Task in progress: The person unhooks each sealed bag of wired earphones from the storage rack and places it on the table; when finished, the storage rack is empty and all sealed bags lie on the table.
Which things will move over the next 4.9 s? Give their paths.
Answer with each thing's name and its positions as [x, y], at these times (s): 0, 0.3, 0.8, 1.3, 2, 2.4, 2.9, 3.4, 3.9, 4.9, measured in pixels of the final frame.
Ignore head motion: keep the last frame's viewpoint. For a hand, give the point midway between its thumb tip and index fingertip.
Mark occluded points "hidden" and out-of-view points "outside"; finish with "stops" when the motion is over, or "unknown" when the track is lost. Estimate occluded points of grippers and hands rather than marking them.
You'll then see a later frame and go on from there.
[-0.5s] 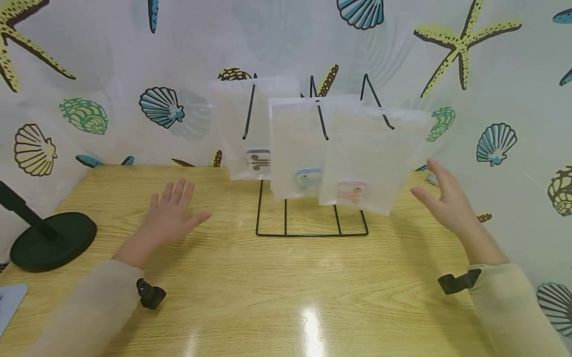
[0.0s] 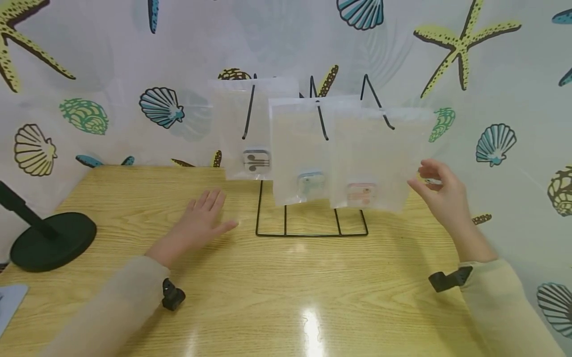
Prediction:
sealed bag with pink earphones: [379, 159] [379, 159] [379, 159] [379, 159] [379, 159] [377, 160] [377, 160] [381, 163] [389, 166] [403, 194]
left hand: [222, 204] [237, 209] [246, 214] [248, 220] stops
right hand: [386, 171] [380, 168] [377, 171] [377, 171] [380, 170] [379, 173] [377, 173] [382, 176] [389, 179] [412, 200]

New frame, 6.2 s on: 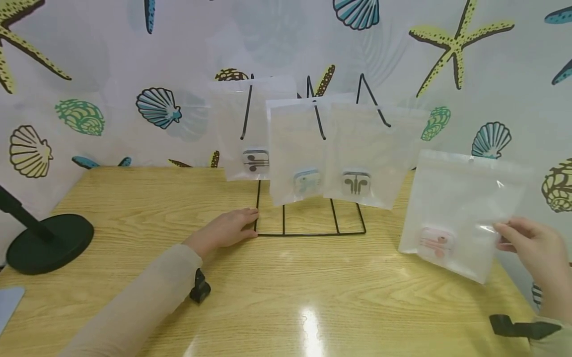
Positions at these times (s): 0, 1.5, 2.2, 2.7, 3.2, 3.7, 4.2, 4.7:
sealed bag with pink earphones: [462, 215] [422, 208] [408, 214] [407, 212] [409, 212] [413, 217] stops
right hand: [460, 218] [413, 200] [397, 202] [397, 204] [402, 203] [401, 174] [393, 158] [377, 161]

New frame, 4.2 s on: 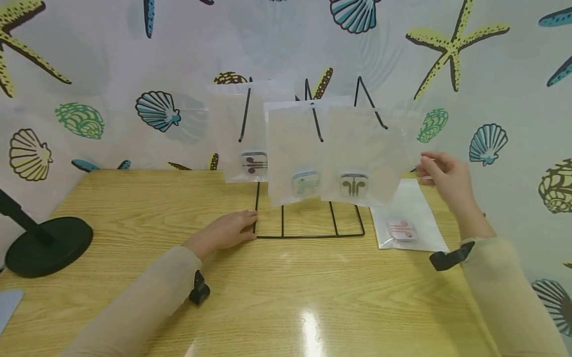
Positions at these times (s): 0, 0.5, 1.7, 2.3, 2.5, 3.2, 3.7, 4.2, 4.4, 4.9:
sealed bag with black earphones: [371, 158] [371, 158] [373, 161] [377, 166] [378, 169] [381, 177] [384, 181] [387, 185] [389, 189] [401, 210]
right hand: [391, 159] [375, 163] [365, 167] [371, 173] [373, 176] [377, 181] [380, 185] [384, 188] [386, 191] [399, 210]

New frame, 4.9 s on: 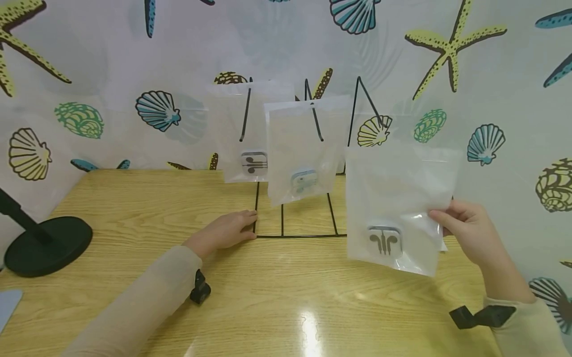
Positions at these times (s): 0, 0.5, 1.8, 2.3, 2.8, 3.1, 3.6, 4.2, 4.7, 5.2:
sealed bag with black earphones: [400, 209] [410, 237] [436, 297] [441, 304] [451, 305] [456, 305] [459, 304] [451, 310] stops
right hand: [398, 209] [410, 229] [430, 278] [433, 288] unknown

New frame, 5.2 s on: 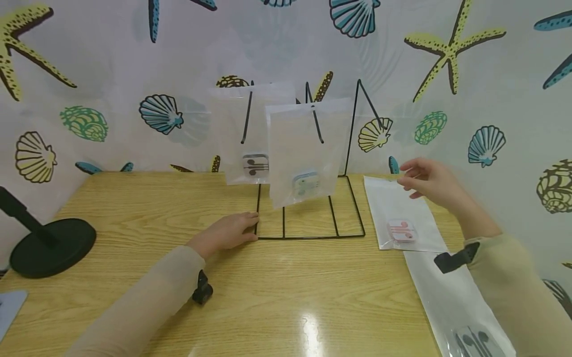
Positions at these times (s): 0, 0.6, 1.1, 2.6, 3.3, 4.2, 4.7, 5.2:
sealed bag with blue earphones: [308, 155] [308, 155] [308, 155] [312, 160] [316, 172] [319, 186] [322, 191] [323, 195]
right hand: [372, 176] [336, 152] [323, 145] [327, 151] [332, 163] [336, 173] [338, 177] [340, 180]

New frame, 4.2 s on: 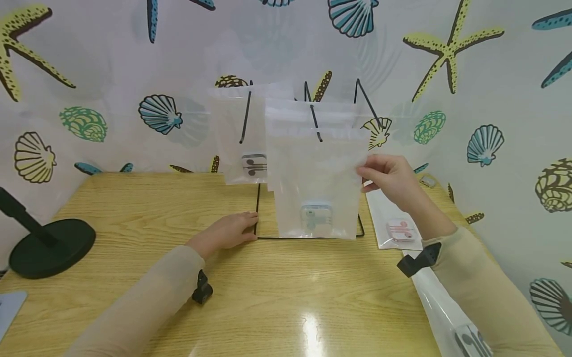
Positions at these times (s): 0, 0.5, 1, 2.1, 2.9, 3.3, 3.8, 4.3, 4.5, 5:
sealed bag with blue earphones: [318, 185] [321, 191] [323, 195] [334, 230] [357, 264] [362, 278] [370, 289] [377, 301] [379, 304] [379, 306]
right hand: [335, 172] [337, 177] [339, 179] [351, 213] [372, 236] [376, 247] [378, 254] [379, 265] [380, 270] [381, 271]

